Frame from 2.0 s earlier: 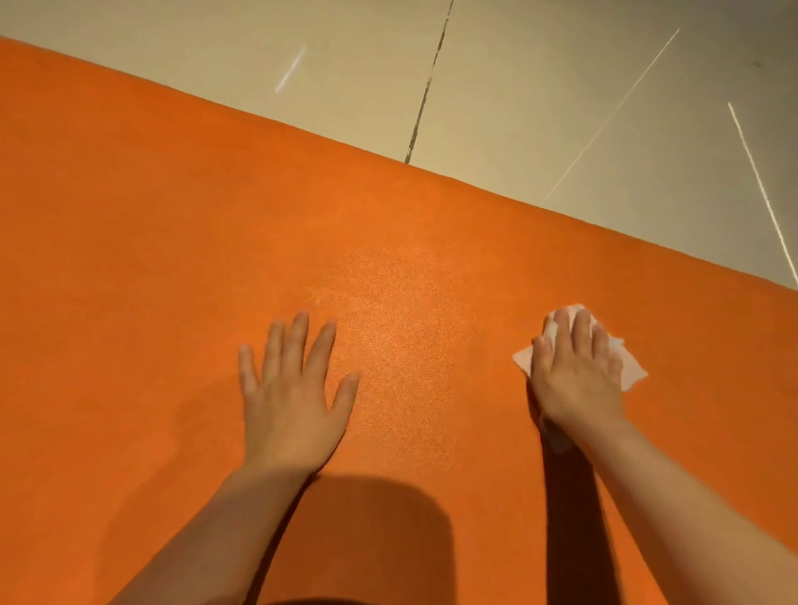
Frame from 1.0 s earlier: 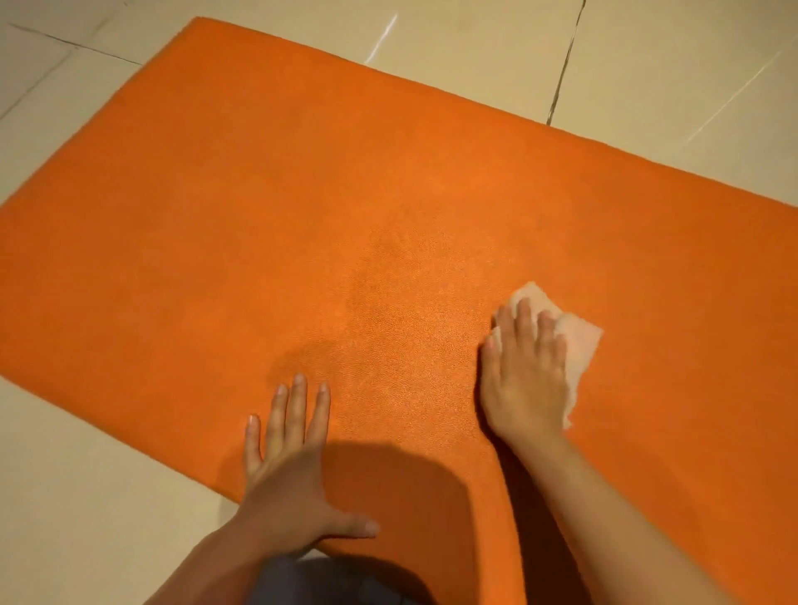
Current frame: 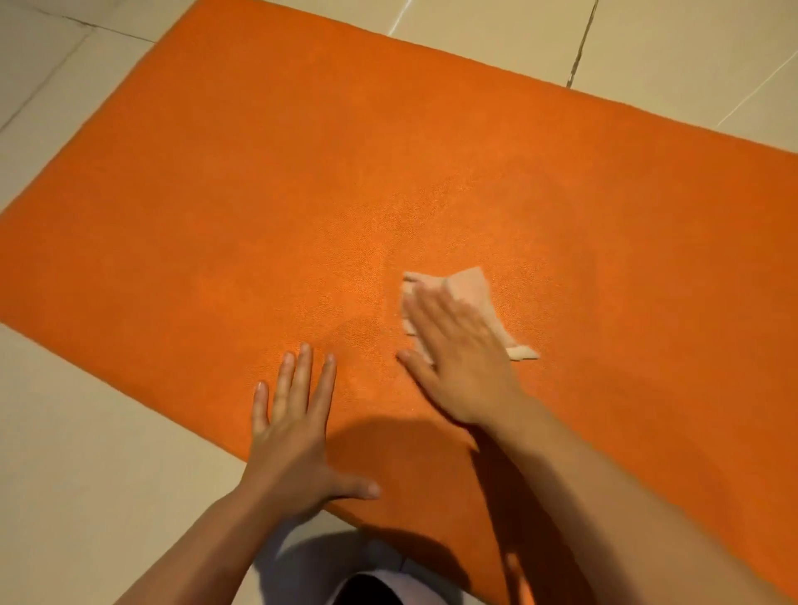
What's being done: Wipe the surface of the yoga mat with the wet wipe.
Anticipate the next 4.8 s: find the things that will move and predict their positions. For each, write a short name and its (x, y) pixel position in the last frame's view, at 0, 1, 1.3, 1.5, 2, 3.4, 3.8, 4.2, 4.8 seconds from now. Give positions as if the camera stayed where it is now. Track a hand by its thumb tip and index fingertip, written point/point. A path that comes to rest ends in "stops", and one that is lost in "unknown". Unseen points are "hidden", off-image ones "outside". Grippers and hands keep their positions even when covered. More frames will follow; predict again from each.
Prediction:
white wet wipe: (456, 314) (600, 468) (340, 451) (337, 448) outside (608, 599) outside outside outside
left hand: (388, 491)/(328, 342) (250, 547)/(261, 515) (226, 537)/(235, 502) (214, 525)/(220, 493) (344, 551)/(360, 514) (474, 595)/(470, 545) outside outside outside
right hand: (401, 350)/(412, 296) (541, 439)/(566, 391) (272, 486)/(285, 422) (278, 492)/(284, 427) outside/(665, 549) outside/(558, 556) outside/(645, 604) outside outside

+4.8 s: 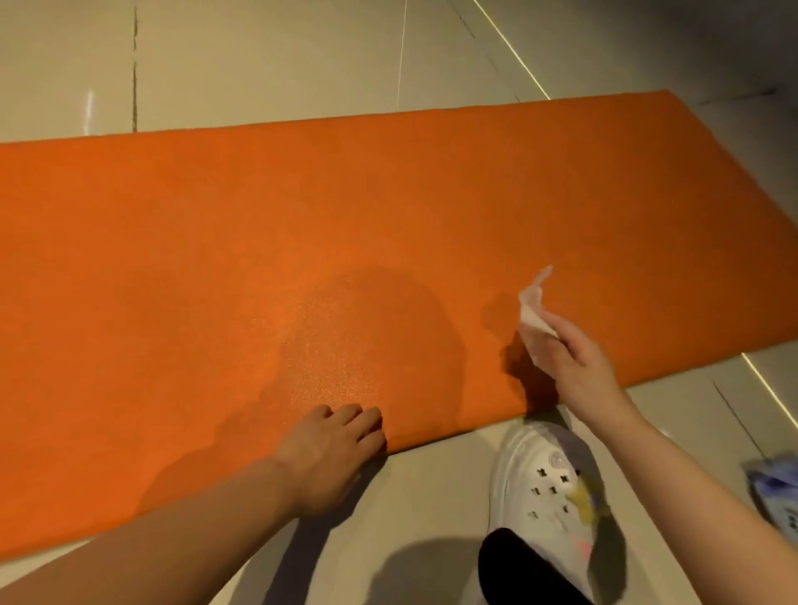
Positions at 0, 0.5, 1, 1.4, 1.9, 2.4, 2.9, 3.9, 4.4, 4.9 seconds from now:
white wet wipe: (537, 319) (503, 361) (575, 335) (528, 286) (350, 395) (237, 441) (211, 412) (216, 410) (310, 367) (232, 415)
orange yoga mat: (293, 281) (289, 278) (301, 260) (269, 195) (219, 287) (227, 270) stops
left hand: (368, 466)/(386, 427) (353, 485)/(361, 447) (320, 405)/(379, 350) (155, 303)/(241, 271) (84, 535)/(114, 453) (192, 423)/(178, 392) (221, 433)/(215, 398) (200, 451)/(188, 393) (161, 466)/(151, 439) (151, 495)/(144, 450)
right hand: (540, 331)/(521, 309) (486, 438)/(475, 366) (549, 391)/(547, 328) (500, 347)/(501, 280) (336, 434)/(346, 425) (274, 397)/(271, 376) (290, 439)/(282, 416) (277, 382)/(286, 374) (300, 404)/(288, 380) (202, 463)/(182, 439)

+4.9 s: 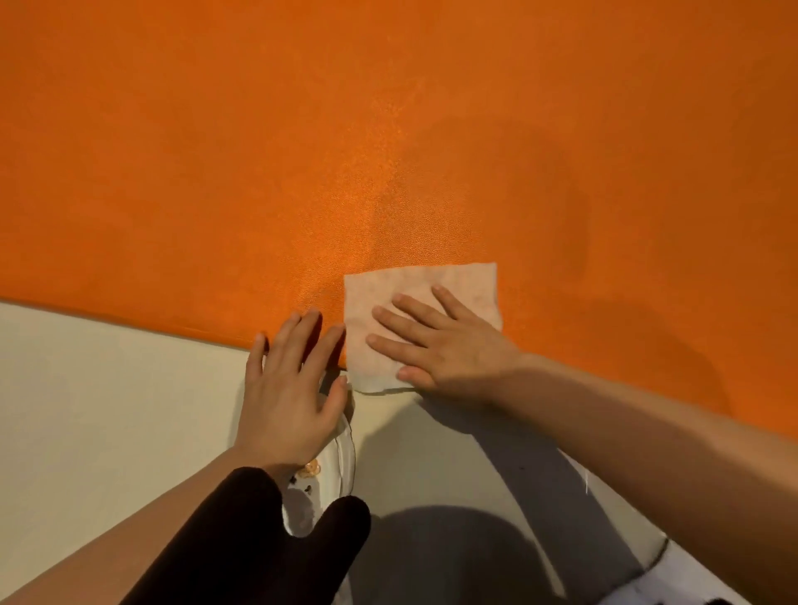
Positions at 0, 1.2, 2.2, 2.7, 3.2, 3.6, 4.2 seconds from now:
white wet wipe: (421, 327) (449, 301) (426, 308) (433, 312) (442, 301) (588, 315) (406, 273)
left hand: (341, 374)/(336, 327) (343, 378)/(338, 332) (409, 349)/(431, 311) (468, 350)/(506, 322) (493, 345)/(486, 295) (643, 337)/(638, 285) (456, 239)/(411, 215)
right hand: (390, 365)/(368, 330) (427, 347)/(405, 294) (591, 285)/(591, 270) (648, 246)/(656, 204) (684, 221)/(690, 181) stops

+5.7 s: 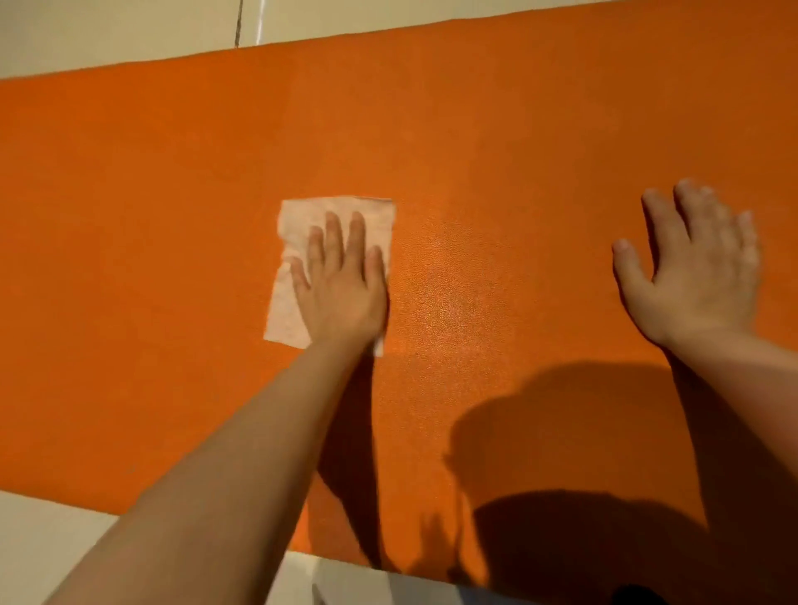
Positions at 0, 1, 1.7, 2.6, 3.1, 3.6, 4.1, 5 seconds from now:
white wet wipe: (333, 272) (247, 264) (474, 359) (471, 360) (412, 302) (456, 211) (293, 120) (310, 99)
left hand: (373, 247)/(356, 213) (278, 236)/(255, 208) (527, 361)/(523, 315) (527, 368)/(518, 321) (465, 305)/(464, 262) (501, 190)/(477, 148) (332, 93)/(309, 69) (344, 59)/(315, 43)
right hand: (626, 239)/(660, 190) (631, 241)/(667, 191) (629, 240)/(662, 192) (609, 239)/(655, 181) (628, 217)/(666, 182) (630, 215)/(671, 181) (632, 215)/(671, 185) (625, 212)/(665, 182)

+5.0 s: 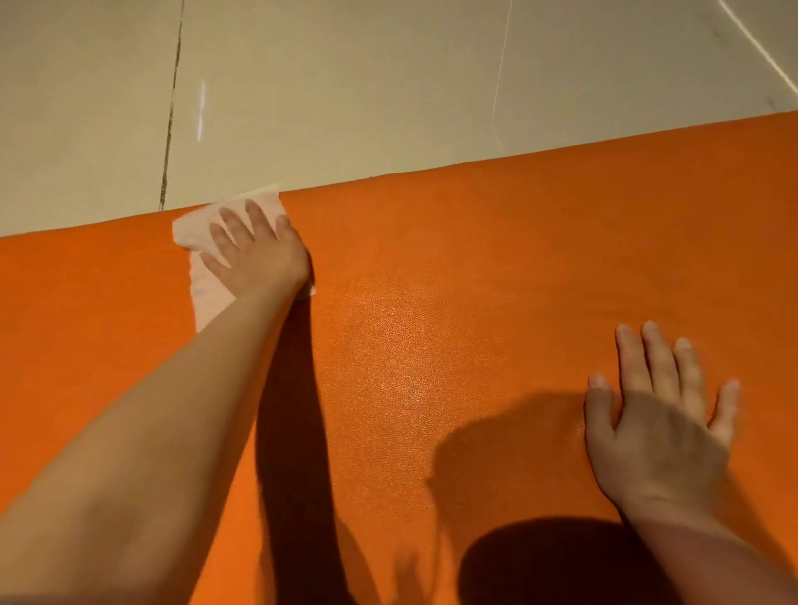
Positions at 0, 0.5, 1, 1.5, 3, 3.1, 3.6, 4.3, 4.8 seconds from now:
white wet wipe: (243, 258) (415, 220) (320, 255) (391, 254) (473, 457) (430, 483) outside outside outside
left hand: (276, 219)/(244, 202) (467, 207)/(463, 172) (361, 224)/(327, 198) (445, 244)/(434, 204) (544, 499)/(529, 438) (495, 523)/(481, 452) outside outside unknown
right hand: (596, 375)/(623, 329) (596, 374)/(619, 326) (598, 375)/(623, 333) (600, 377)/(626, 335) (600, 374)/(628, 325) (594, 376)/(622, 324) outside outside unknown

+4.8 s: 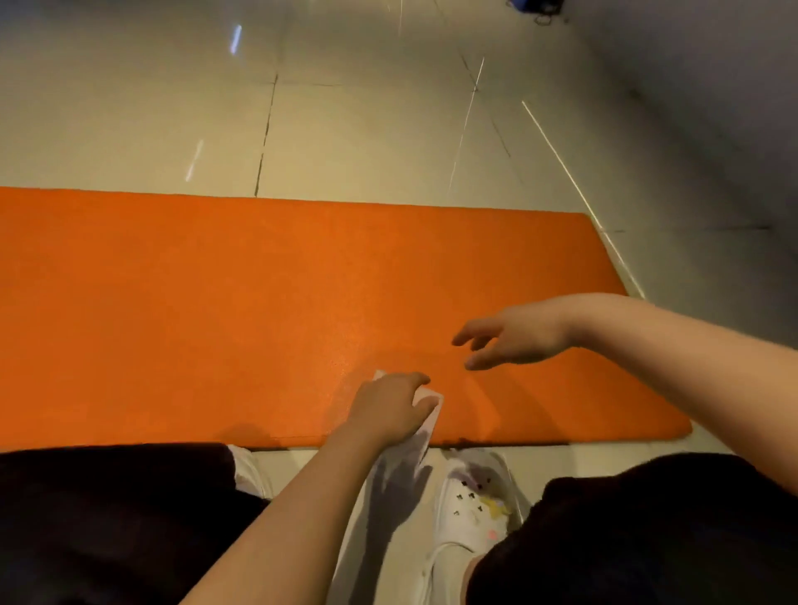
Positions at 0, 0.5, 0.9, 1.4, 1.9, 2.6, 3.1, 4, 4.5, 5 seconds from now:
white wet wipe: (405, 418) (399, 425) (399, 425) (399, 425) (401, 413) (401, 414) (418, 333) (411, 334) (411, 337) (422, 235)
left hand: (437, 391)/(427, 371) (538, 446)/(531, 432) (482, 401)/(474, 392) (420, 381)/(409, 375) (412, 439)/(412, 411) (421, 432)/(426, 409) (435, 330)/(427, 312) (426, 331)/(414, 310) (426, 332)/(414, 316) (435, 231)/(430, 216)
right hand: (460, 363)/(452, 338) (550, 429)/(529, 377) (523, 362)/(499, 321) (541, 355)/(527, 333) (479, 360)/(487, 340) (494, 349)/(515, 334) (497, 353)/(519, 339) (497, 350)/(519, 342) (478, 283)/(491, 272) (480, 282)/(494, 274)

